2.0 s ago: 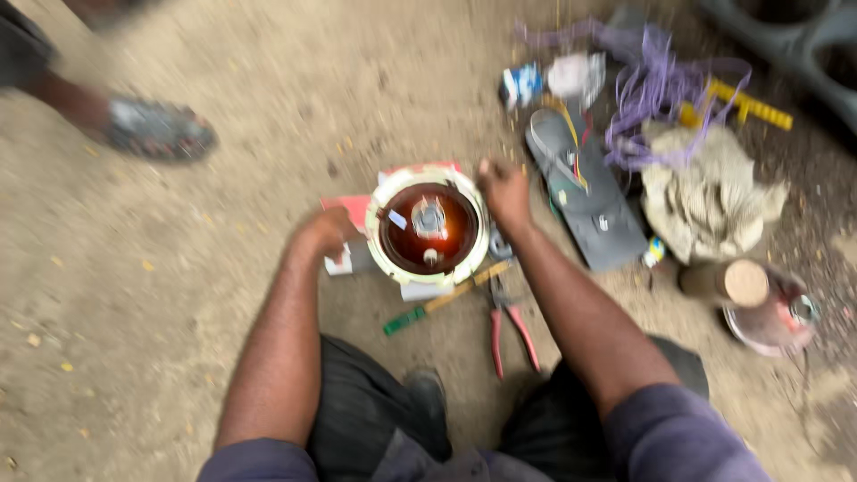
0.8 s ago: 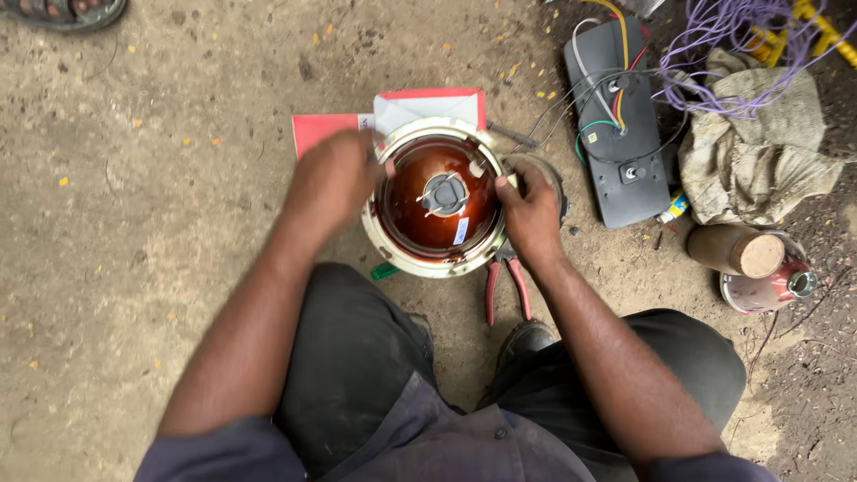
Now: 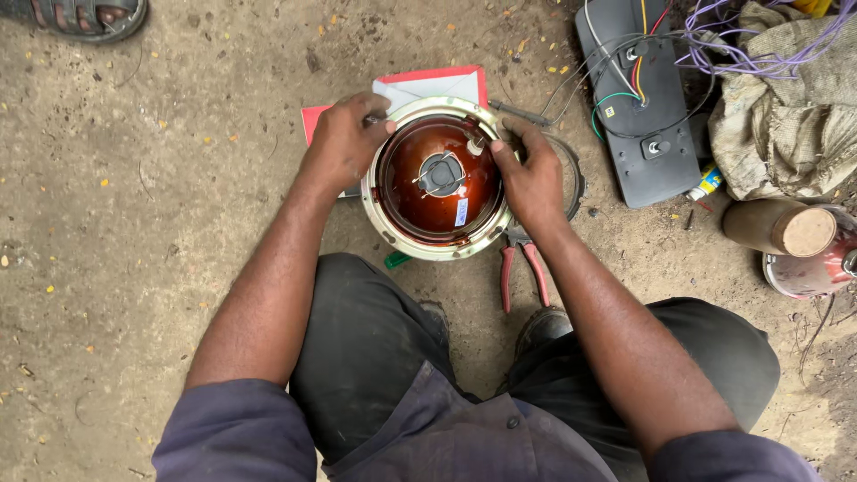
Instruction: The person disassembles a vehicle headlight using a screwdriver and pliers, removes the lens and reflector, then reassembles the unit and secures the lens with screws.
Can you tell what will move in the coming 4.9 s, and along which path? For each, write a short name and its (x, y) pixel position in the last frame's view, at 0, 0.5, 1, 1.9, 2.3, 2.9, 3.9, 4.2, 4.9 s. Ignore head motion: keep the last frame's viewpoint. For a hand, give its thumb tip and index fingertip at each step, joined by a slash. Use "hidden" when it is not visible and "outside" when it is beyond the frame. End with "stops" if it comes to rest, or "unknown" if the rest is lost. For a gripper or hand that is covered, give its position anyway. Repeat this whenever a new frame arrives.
round headlight with glass lens and amber back: (438, 178) (436, 187) (434, 186) (434, 148) (443, 146) (437, 170) (415, 225) (406, 207) (404, 199)
thin metal retaining ring: (542, 181) (542, 181) (542, 181) (542, 181) (542, 181) (542, 181) (542, 181) (538, 211) (531, 178)
left hand: (396, 123)/(388, 103) (453, 119)/(440, 109) (451, 114)/(438, 103) (368, 182)/(339, 125) (385, 144)/(373, 159) (385, 167)/(371, 169) (400, 236)/(376, 191) (436, 262)/(453, 222) (415, 247)/(447, 200)
right hand: (495, 144)/(506, 120) (486, 140)/(493, 124) (479, 133)/(484, 120) (506, 187)/(516, 135) (501, 148)/(516, 136) (490, 178)/(503, 153) (465, 228)/(480, 209) (508, 227)/(521, 223) (577, 202)/(580, 192)

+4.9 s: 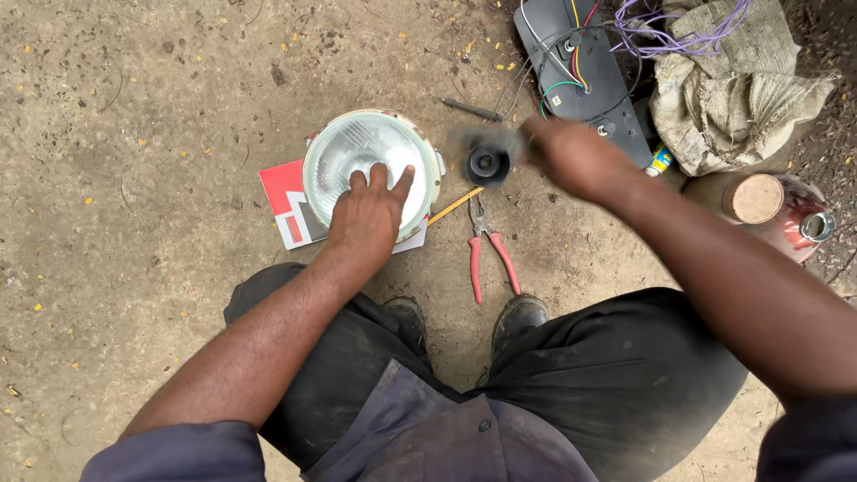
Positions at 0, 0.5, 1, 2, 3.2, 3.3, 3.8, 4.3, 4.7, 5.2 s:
round headlight with glass lens and amber back: (371, 175) (392, 165) (392, 165) (407, 178) (380, 169) stops
thin metal retaining ring: (489, 142) (441, 110) (379, 161) (397, 181) (372, 160) (374, 157) (389, 152) (379, 134) (377, 157) (382, 161)
left hand: (381, 216)/(407, 167) (354, 119)/(369, 129) (323, 167)/(314, 160) (337, 180)/(320, 174) (325, 181)/(313, 177) (324, 182)/(314, 179) (322, 186)/(304, 173) (334, 141)/(321, 91) (311, 141)/(304, 132) (329, 180)/(307, 162)
right hand: (531, 157)/(534, 148) (532, 82)/(521, 81) (439, 156)/(453, 141) (459, 179)/(466, 175) (430, 172)/(453, 145) (429, 174)/(453, 149) (435, 169)/(453, 147) (430, 126)/(424, 101) (439, 74)/(445, 72) (441, 150)/(446, 125)

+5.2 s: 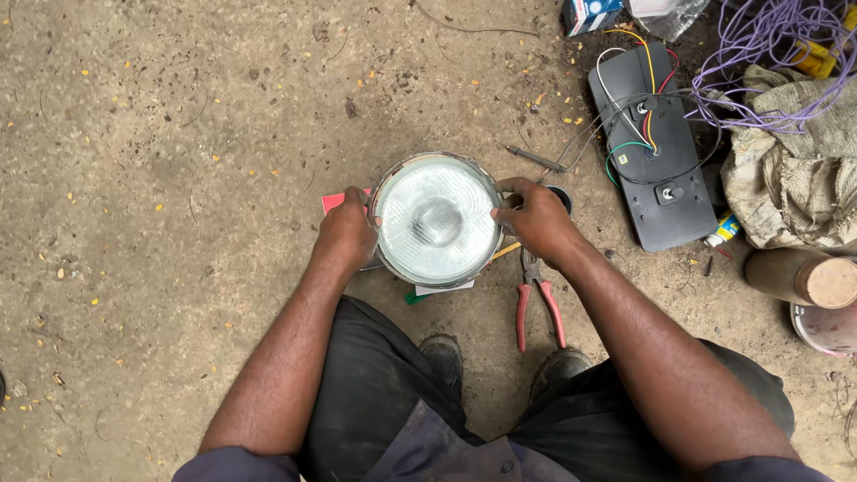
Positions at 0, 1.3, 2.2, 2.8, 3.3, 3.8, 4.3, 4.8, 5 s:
round headlight with glass lens and amber back: (437, 220) (435, 203) (430, 211) (423, 204) (425, 205) (440, 203) (443, 206) (444, 238) (424, 244)
thin metal retaining ring: (437, 220) (439, 203) (431, 212) (423, 210) (427, 208) (442, 204) (445, 208) (445, 240) (424, 245)
left hand: (376, 220)/(358, 199) (387, 229)/(383, 226) (391, 250)/(389, 173) (403, 267)/(409, 169) (404, 264)/(404, 167) (388, 188)/(391, 192) (393, 193)/(394, 197) (401, 205)/(398, 205) (387, 213)/(385, 214)
right hand: (494, 215)/(502, 188) (494, 202)/(498, 180) (476, 209)/(504, 187) (476, 188)/(472, 192) (473, 168)/(477, 166) (453, 135)/(457, 145) (465, 137)/(469, 149) (492, 194)/(487, 206) (479, 203)/(477, 208)

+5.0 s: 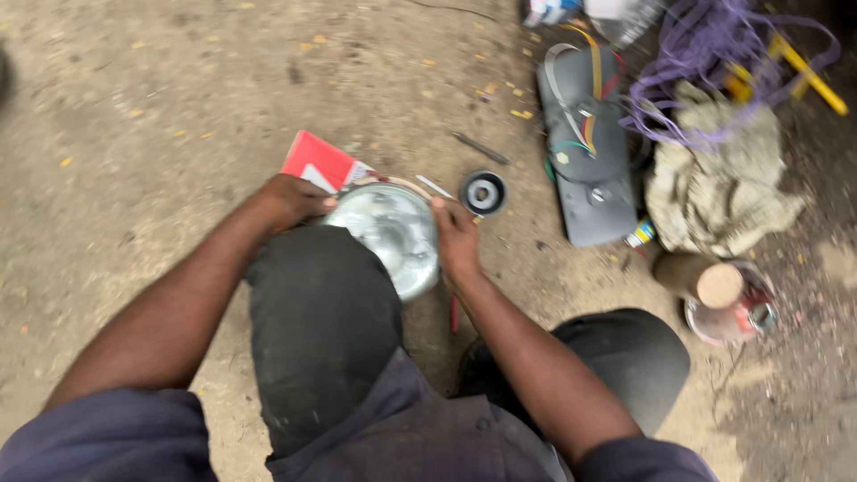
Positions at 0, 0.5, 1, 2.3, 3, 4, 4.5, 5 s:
screwdriver with green handle and yellow shaft: (358, 282) (358, 282) (449, 239) (540, 266) (53, 150) (207, 187) (210, 192) (239, 195)
left hand: (338, 206)/(335, 206) (320, 198)/(319, 201) (482, 259)/(478, 257) (470, 326)/(489, 290) outside (95, 213)/(54, 210) (102, 215)/(66, 213) (160, 200)/(130, 182)
right hand: (440, 203)/(435, 207) (518, 237)/(519, 228) (523, 229)/(528, 232) (719, 160)/(702, 170) (341, 184)/(338, 174) (334, 189)/(333, 187) (338, 188)/(331, 186) (272, 176)/(249, 133)

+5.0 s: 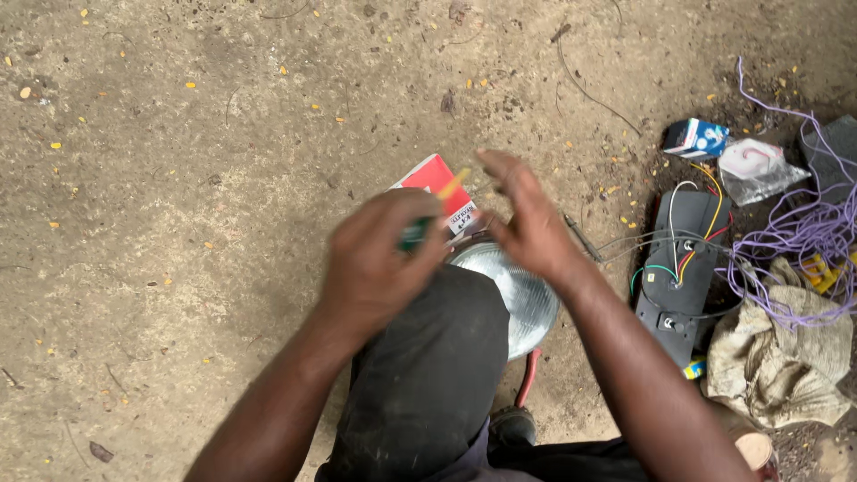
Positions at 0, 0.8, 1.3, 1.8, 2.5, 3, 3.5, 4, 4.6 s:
screwdriver with green handle and yellow shaft: (435, 208) (668, 290) (687, 273) (655, 270) (684, 312) (660, 280) (645, 263) (590, 225) (716, 215)
left hand: (452, 220)/(445, 197) (472, 211)/(483, 200) (480, 200)/(484, 196) (488, 220)/(492, 212) (483, 217)/(488, 210) (484, 221)/(496, 218) (483, 222)/(495, 218) (494, 210)/(501, 202) (725, 247)/(762, 213)
right hand: (483, 207)/(485, 162) (664, 286)/(670, 287) (682, 267)/(691, 267) (651, 266)/(668, 264) (658, 298)/(697, 297) (633, 270)/(671, 262) (611, 256)/(651, 238) (550, 222)/(572, 215) (520, 233)/(531, 207)

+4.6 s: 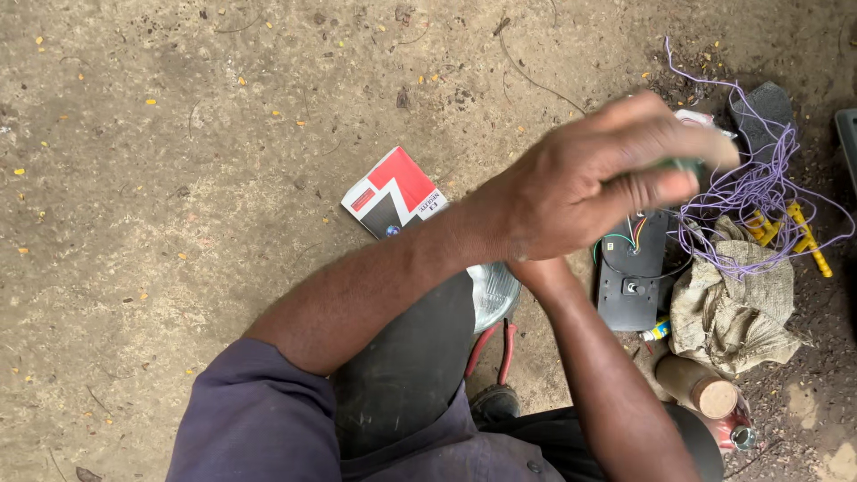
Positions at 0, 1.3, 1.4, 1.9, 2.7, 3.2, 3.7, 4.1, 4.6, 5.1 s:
screwdriver with green handle and yellow shaft: (669, 174) (550, 149) (542, 147) (500, 162) (521, 101) (533, 136) (519, 148) (500, 146) (552, 177) (568, 186)
left hand: (675, 202)/(708, 164) (575, 115)/(591, 95) (582, 110)/(594, 102) (586, 183)/(588, 155) (546, 112)/(542, 102) (521, 36)/(520, 43) (467, 49)/(488, 76) (444, 44)/(457, 70) (531, 73)/(552, 99) (537, 95)/(563, 115)
right hand: (487, 218)/(495, 191) (452, 191)/(446, 161) (444, 201)/(442, 179) (435, 201)/(440, 160) (524, 233)/(524, 218) (544, 272)/(549, 266) (534, 267)/(539, 268) (518, 261)/(520, 252) (505, 260)/(508, 247) (504, 257)/(502, 242)

